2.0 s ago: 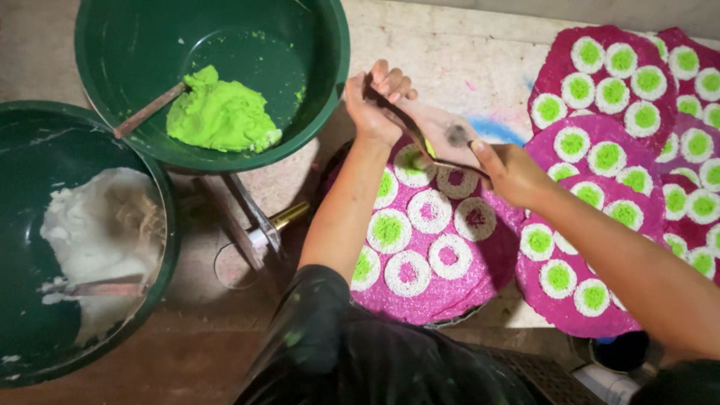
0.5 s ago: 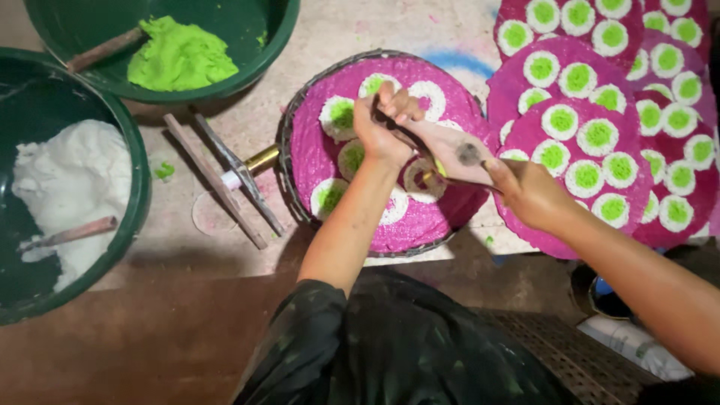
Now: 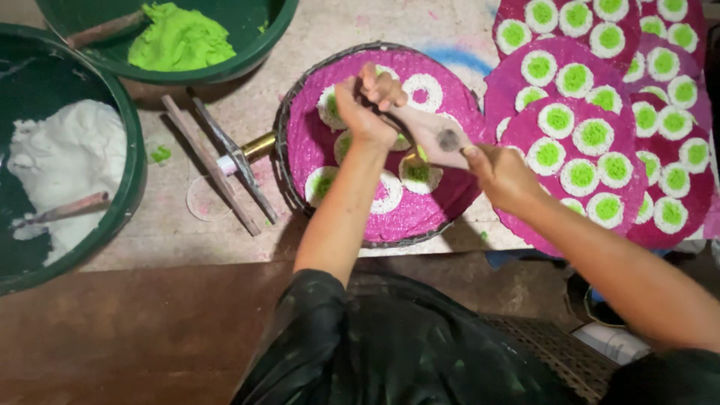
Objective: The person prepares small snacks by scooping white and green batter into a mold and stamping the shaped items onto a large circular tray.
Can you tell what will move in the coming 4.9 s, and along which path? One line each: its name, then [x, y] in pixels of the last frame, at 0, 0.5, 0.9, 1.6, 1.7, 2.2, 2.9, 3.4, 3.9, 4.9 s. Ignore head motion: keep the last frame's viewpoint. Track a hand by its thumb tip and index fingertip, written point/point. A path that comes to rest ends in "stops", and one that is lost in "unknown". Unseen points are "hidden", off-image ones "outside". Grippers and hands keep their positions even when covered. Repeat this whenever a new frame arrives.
wooden dough press with brass barrel (green dough): [433, 138] [392, 156] [393, 151] [413, 124] [425, 113] [248, 343] [2, 146] outside outside outside
wooden spatula for green dough: [107, 29] [107, 29] [107, 29] [107, 29] [107, 29] [107, 29] [107, 29] [95, 16] outside outside
left hand: [355, 74]/[368, 89] [295, 110]/[308, 121] [294, 112]/[310, 123] [370, 176]/[369, 167] [356, 192]/[366, 156] [291, 351]/[321, 310] outside/[24, 141] outside [10, 18]/outside outside
right hand: [471, 148]/[474, 165] [425, 160]/[435, 171] [427, 155]/[437, 169] [451, 140]/[445, 159] [456, 133]/[440, 146] [319, 342]/[297, 241] [171, 141]/[188, 106] outside [252, 17]/outside [161, 12]/outside

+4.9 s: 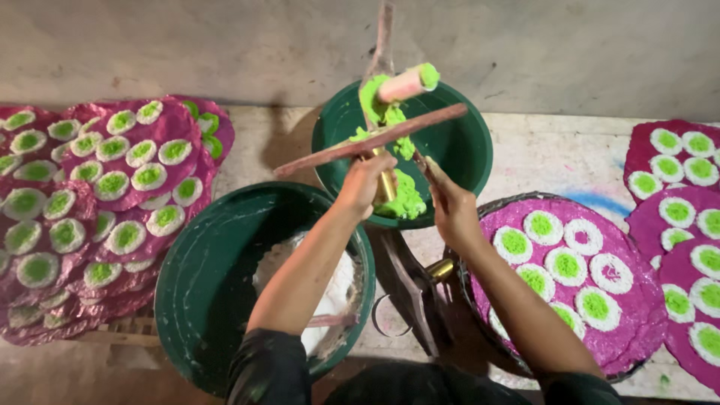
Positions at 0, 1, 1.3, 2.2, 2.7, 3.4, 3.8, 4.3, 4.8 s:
wooden dough press with brass barrel (green dough): [380, 126] [366, 146] [352, 146] [379, 173] [362, 162] [365, 157] [329, 148] [343, 140] [292, 133]
wooden spatula for green dough: [419, 160] [428, 163] [391, 176] [409, 176] [404, 161] [396, 162] [392, 152] [401, 181] [414, 170]
left hand: [391, 161]/[390, 164] [376, 152]/[363, 119] [367, 166]/[362, 147] [400, 191]/[384, 156] [374, 179]/[367, 139] [377, 180]/[360, 125] [354, 162]/[332, 128] [347, 147]/[319, 120] [313, 149]/[308, 143]
right hand: [432, 187]/[428, 160] [438, 189]/[423, 160] [424, 209]/[403, 176] [453, 183]/[424, 181] [469, 163]/[440, 160] [430, 166]/[406, 160] [443, 168]/[432, 155] [424, 198]/[410, 190] [446, 189]/[431, 163]

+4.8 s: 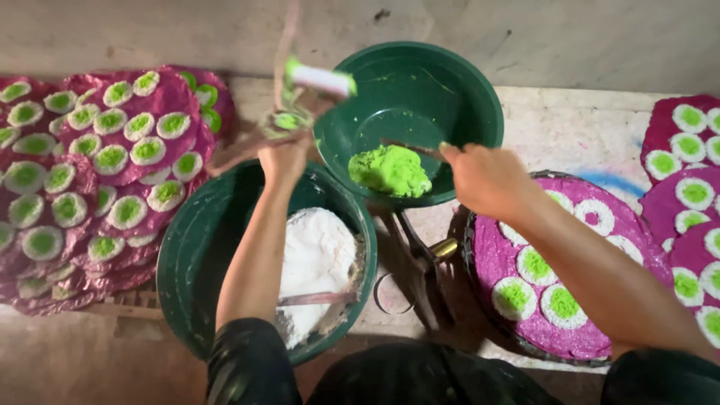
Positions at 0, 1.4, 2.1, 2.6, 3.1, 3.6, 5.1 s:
wooden dough press with brass barrel (green dough): [290, 110] outside [698, 281] [689, 270] [664, 243] [643, 227] [602, 169]
wooden spatula for green dough: [419, 150] [403, 195] stops
pink plastic sheet with snacks: [568, 268] [568, 268] [568, 268] [568, 268] [568, 268] [568, 268] [558, 285]
left hand: [312, 128]/[306, 121] outside [637, 214]/[659, 218] [637, 201]/[653, 205] [623, 174]/[635, 180] [607, 162]/[621, 169] [512, 286]/[515, 272]
right hand: [452, 171]/[437, 144] outside outside outside outside/[719, 300] [696, 252]/[698, 282] [675, 273]/[683, 266]

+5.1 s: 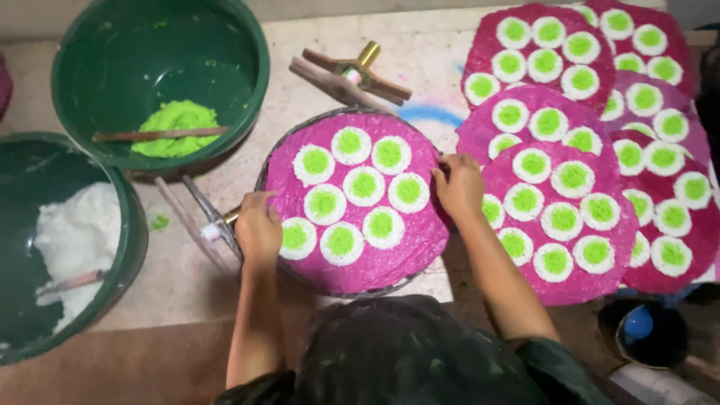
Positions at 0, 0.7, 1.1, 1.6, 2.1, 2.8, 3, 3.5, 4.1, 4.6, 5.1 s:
wooden dough press with brass barrel (green dough): [352, 77] [352, 77] [352, 77] [352, 77] [338, 64] [338, 75] [344, 75] [426, 95] [445, 168] [474, 200] [467, 195]
pink plastic sheet with snacks: [357, 202] [450, 131] [522, 88] [465, 72] stops
round woven tray lined with pink plastic: [352, 202] [352, 202] [352, 202] [352, 202] [345, 178] [322, 199] [322, 199] [329, 187] [319, 176] [332, 186] [332, 186]
thin ring mold: [194, 254] [194, 254] [194, 254] [194, 254] [194, 254] [194, 254] [194, 254] [194, 254] [194, 254] [194, 254] [173, 285]
left hand: [270, 209]/[271, 194] [378, 114]/[388, 86] [453, 62]/[464, 47] [317, 148]/[303, 129] [270, 206]/[247, 179] [178, 267]/[155, 261] [170, 273]/[147, 267] [291, 236]/[312, 229] [302, 237]/[311, 230] [294, 282]/[302, 279] [162, 286]/[156, 289]
right hand: [433, 170]/[441, 162] [572, 78]/[572, 79] [638, 41]/[634, 44] [454, 76]/[454, 61] [352, 88]/[351, 63] [358, 98]/[367, 62] [359, 105]/[371, 70] [406, 147]/[434, 120] [402, 200]/[453, 191] [425, 237]/[472, 218] [419, 223]/[451, 209]

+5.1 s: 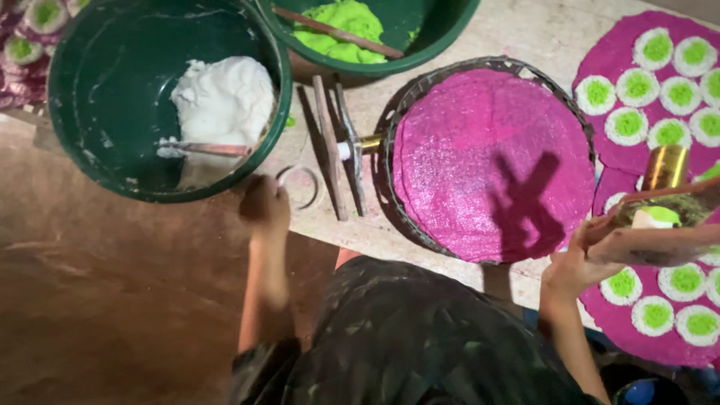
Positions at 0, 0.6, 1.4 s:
wooden dough press with brass barrel (green dough): [655, 219] [489, 167] [461, 147]
thin ring mold: [297, 188] [436, 161] [436, 161]
left hand: [285, 185]/[278, 185] [401, 76]/[457, 79] [377, 86]/[392, 98]
right hand: [580, 225]/[625, 225] [530, 207]/[498, 222] [489, 163]/[501, 190]

